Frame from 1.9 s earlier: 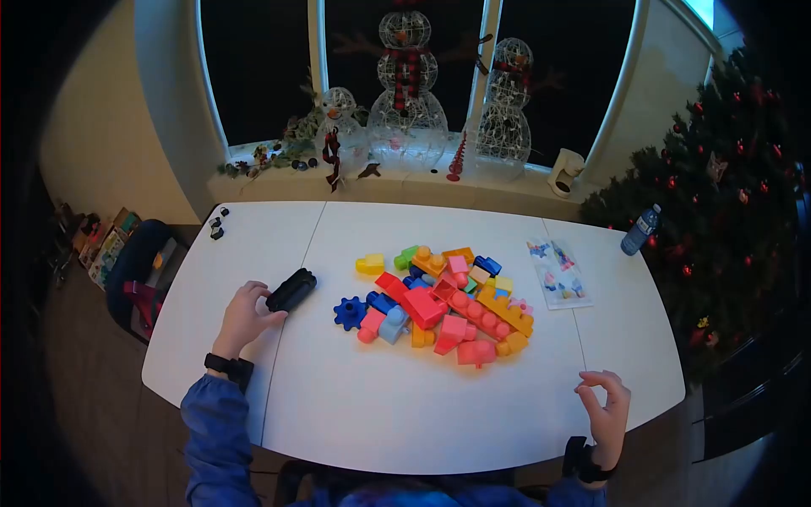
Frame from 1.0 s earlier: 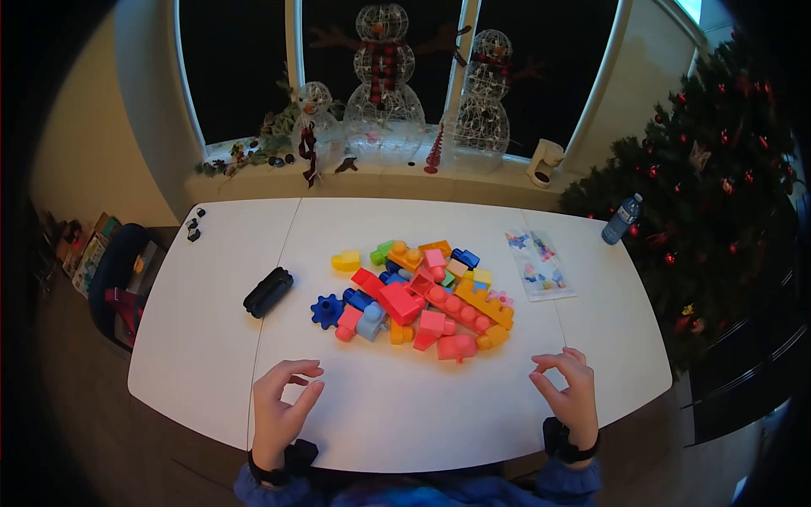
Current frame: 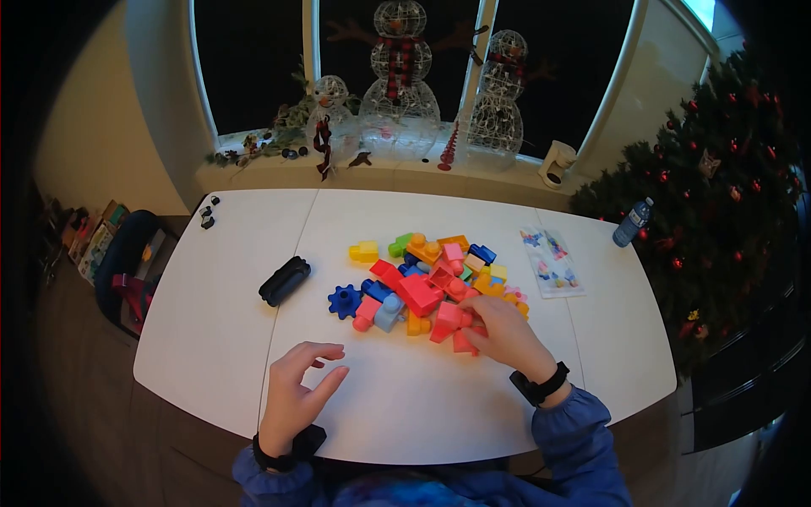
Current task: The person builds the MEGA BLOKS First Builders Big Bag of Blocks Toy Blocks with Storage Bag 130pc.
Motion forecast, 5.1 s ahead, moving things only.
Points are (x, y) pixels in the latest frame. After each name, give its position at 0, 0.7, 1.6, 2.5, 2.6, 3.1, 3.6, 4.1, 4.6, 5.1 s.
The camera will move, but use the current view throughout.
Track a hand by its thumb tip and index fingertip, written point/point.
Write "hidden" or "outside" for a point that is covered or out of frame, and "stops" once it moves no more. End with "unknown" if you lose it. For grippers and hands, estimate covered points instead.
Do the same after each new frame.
pink one-stud block: (450, 316) (416, 380) (413, 384) (413, 384) (413, 384) (413, 370) stops
pink one-stud block: (366, 312) (366, 312) (368, 310) (439, 353) (446, 357) (433, 370) stops
pink one-stud block: (441, 275) (441, 275) (441, 275) (441, 275) (441, 275) (441, 275) (441, 275) (440, 271) (453, 260) (462, 371)
left hand: (343, 369)/(338, 352) (396, 392)/(397, 364) (366, 327)/(351, 304) (431, 375)/(438, 346) (428, 383)/(430, 349) (405, 380)/(403, 364) (407, 379)/(405, 359) (418, 385)/(419, 354) (425, 385)/(421, 361) (420, 381)/(421, 364)
right hand: (468, 331)/(466, 308) (419, 387)/(410, 362) (483, 403)/(489, 384) (443, 369)/(443, 343) (449, 373)/(450, 348) (437, 383)/(438, 363) (435, 380)/(436, 360) (429, 280)/(445, 260) (456, 275)/(463, 251) (468, 385)/(466, 360)

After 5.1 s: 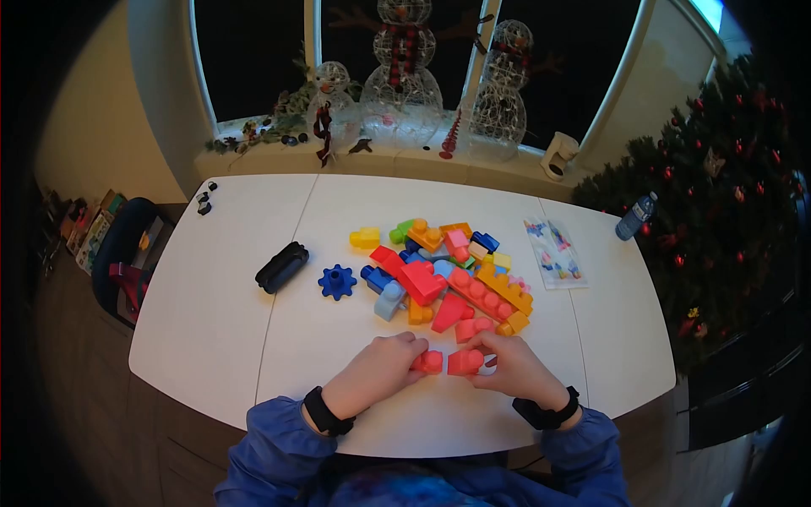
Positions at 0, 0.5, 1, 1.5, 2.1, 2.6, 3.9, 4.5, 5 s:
pink one-stud block: (456, 243) (456, 243) (456, 243) (451, 241) (490, 286) (476, 361) stops
red sloped block: (449, 312) (449, 312) (449, 312) (449, 312) (449, 312) (449, 312) (455, 317) (461, 327) (425, 351)
left hand: (420, 372)/(421, 355) (420, 375)/(418, 357) (413, 365)/(402, 334) (400, 371)/(391, 346) (405, 372)/(406, 342) (404, 373)/(404, 350) (437, 322)/(455, 304) (443, 351)/(474, 302) (406, 371)/(417, 339)
right hand: (469, 377)/(468, 351) (456, 375)/(457, 353) (474, 279)/(485, 252) (448, 250)/(461, 230) (492, 302)/(495, 267) (474, 371)/(469, 349) (492, 368)/(493, 350) (485, 341)/(489, 311) (429, 366)/(440, 342)

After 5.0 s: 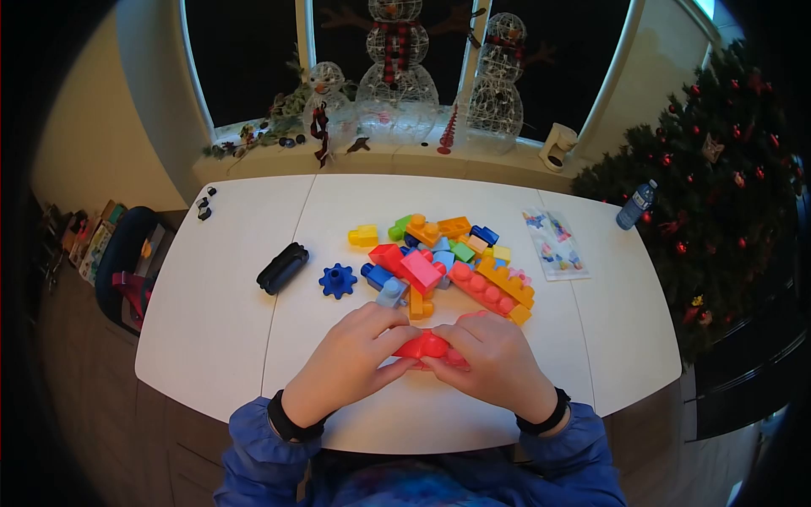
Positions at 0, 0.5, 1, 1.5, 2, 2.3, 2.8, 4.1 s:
red sloped block: (424, 346) (391, 385) (402, 376) stops
red two-stud block: (422, 270) (422, 270) (422, 270) (422, 270) (425, 271) (446, 301) (459, 334) (445, 376)
left hand: (407, 367)/(416, 334) (384, 399)/(391, 379) (396, 394)/(397, 371) (424, 296)/(403, 256) (421, 294)/(406, 258) (432, 333)/(430, 276) (441, 373)/(438, 308) (378, 267)/(393, 242)
right hand: (429, 361)/(439, 337) (439, 369)/(449, 351) (461, 370)/(470, 359) (474, 367)/(477, 356) (474, 367)/(482, 354) (475, 336)/(487, 306) (482, 347)/(486, 322) (468, 384)/(471, 367)

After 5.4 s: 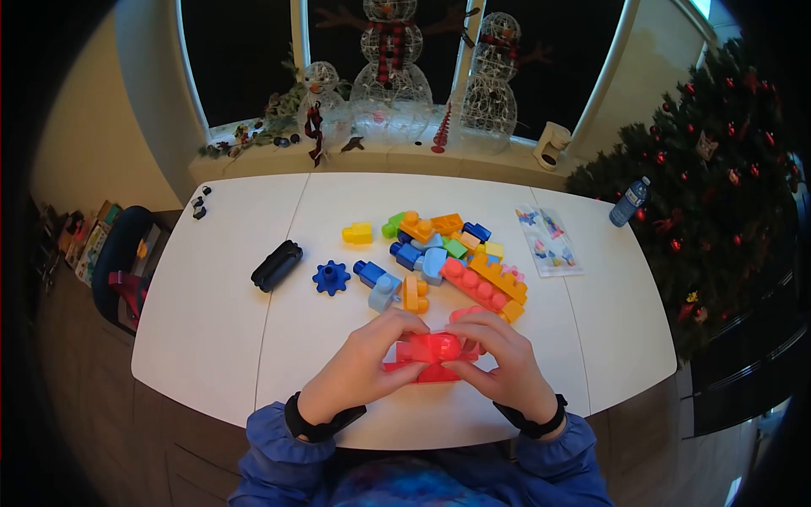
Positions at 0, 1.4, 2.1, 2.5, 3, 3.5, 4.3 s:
red sloped block: (437, 347) (471, 366) (478, 368) stops
long orange four-stud block: (498, 276) (498, 276) (498, 273) (501, 272) (446, 336) (441, 343) (439, 347)
left hand: (421, 365)/(425, 332) (405, 385)/(403, 340) (391, 365)/(383, 335) (389, 363)/(383, 335) (408, 355)/(407, 311) (409, 359)/(408, 333) (406, 362)/(405, 339)
right hand: (446, 366)/(450, 329) (474, 381)/(481, 365) (512, 301)/(520, 281) (521, 299)/(528, 275) (482, 351)/(479, 319) (479, 354)/(479, 335) (476, 357)/(476, 345)

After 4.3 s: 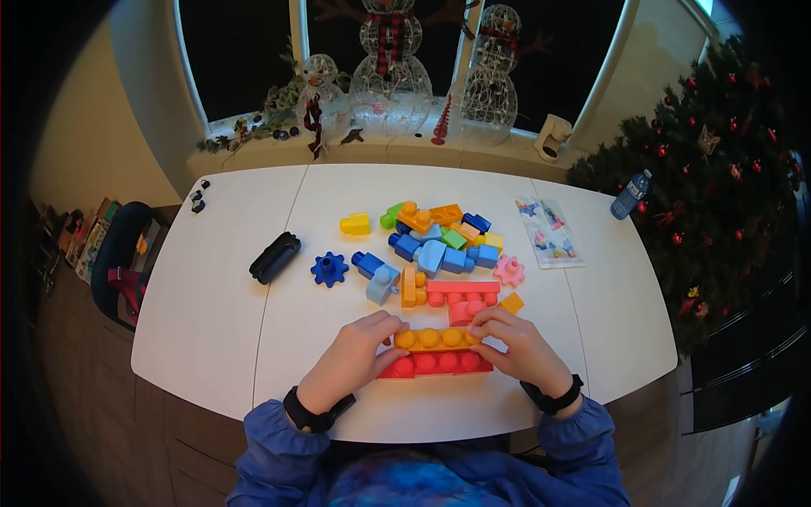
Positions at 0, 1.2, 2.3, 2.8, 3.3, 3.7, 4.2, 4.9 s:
long pink four-stud block: (463, 292) (462, 287) (442, 363) stops
left hand: (404, 354)/(403, 331) (386, 345)/(386, 320) (406, 381)/(411, 351) (403, 375)/(404, 362) (401, 375)/(400, 363) (406, 380)/(396, 325) (405, 371)/(406, 326) (406, 372)/(405, 329)
right hand: (475, 349)/(476, 337) (490, 304)/(481, 279) (478, 376)/(479, 348) (476, 372)/(480, 360) (474, 369)/(478, 361) (474, 369)/(485, 336) (473, 370)/(477, 331) (474, 370)/(476, 332)

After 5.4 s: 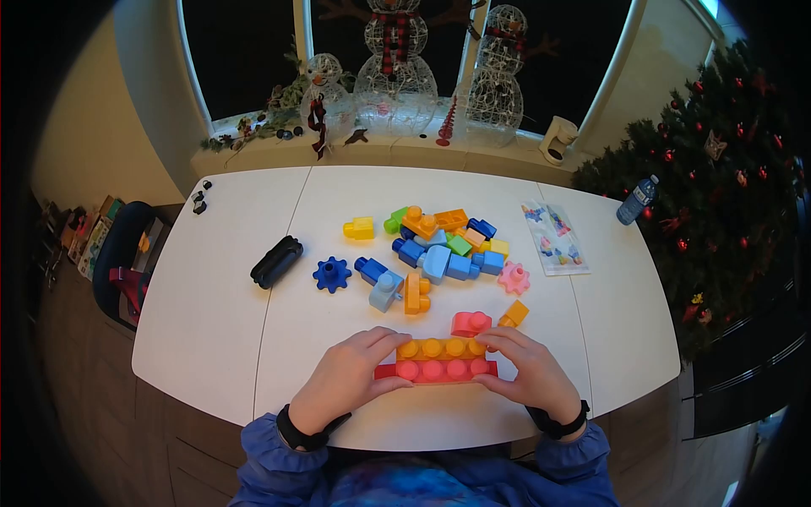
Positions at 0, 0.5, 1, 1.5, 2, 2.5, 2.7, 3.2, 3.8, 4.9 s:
orange one-stud block: (473, 237) (473, 237) (474, 236) (470, 235) (435, 293) (406, 337) (408, 343) stops
orange two-stud block: (417, 294) (417, 294) (417, 294) (417, 294) (417, 294) (417, 294) (417, 294) (417, 294) (418, 295) (434, 359)
left hand: (410, 384)/(408, 339) (408, 349)/(406, 305) (407, 369)/(403, 333) (405, 368)/(399, 336) (411, 333)/(402, 281) (398, 357)/(403, 323) (401, 362)/(406, 331) (400, 358)/(405, 332) (410, 316)/(413, 278) (409, 390)/(409, 325)
right hand: (476, 380)/(480, 342) (480, 375)/(482, 335) (479, 248)/(476, 232) (477, 246)/(475, 230) (453, 312)/(454, 274) (465, 389)/(458, 337) (467, 389)/(458, 341) (465, 385)/(457, 341) (464, 383)/(456, 340) (438, 386)/(427, 331)

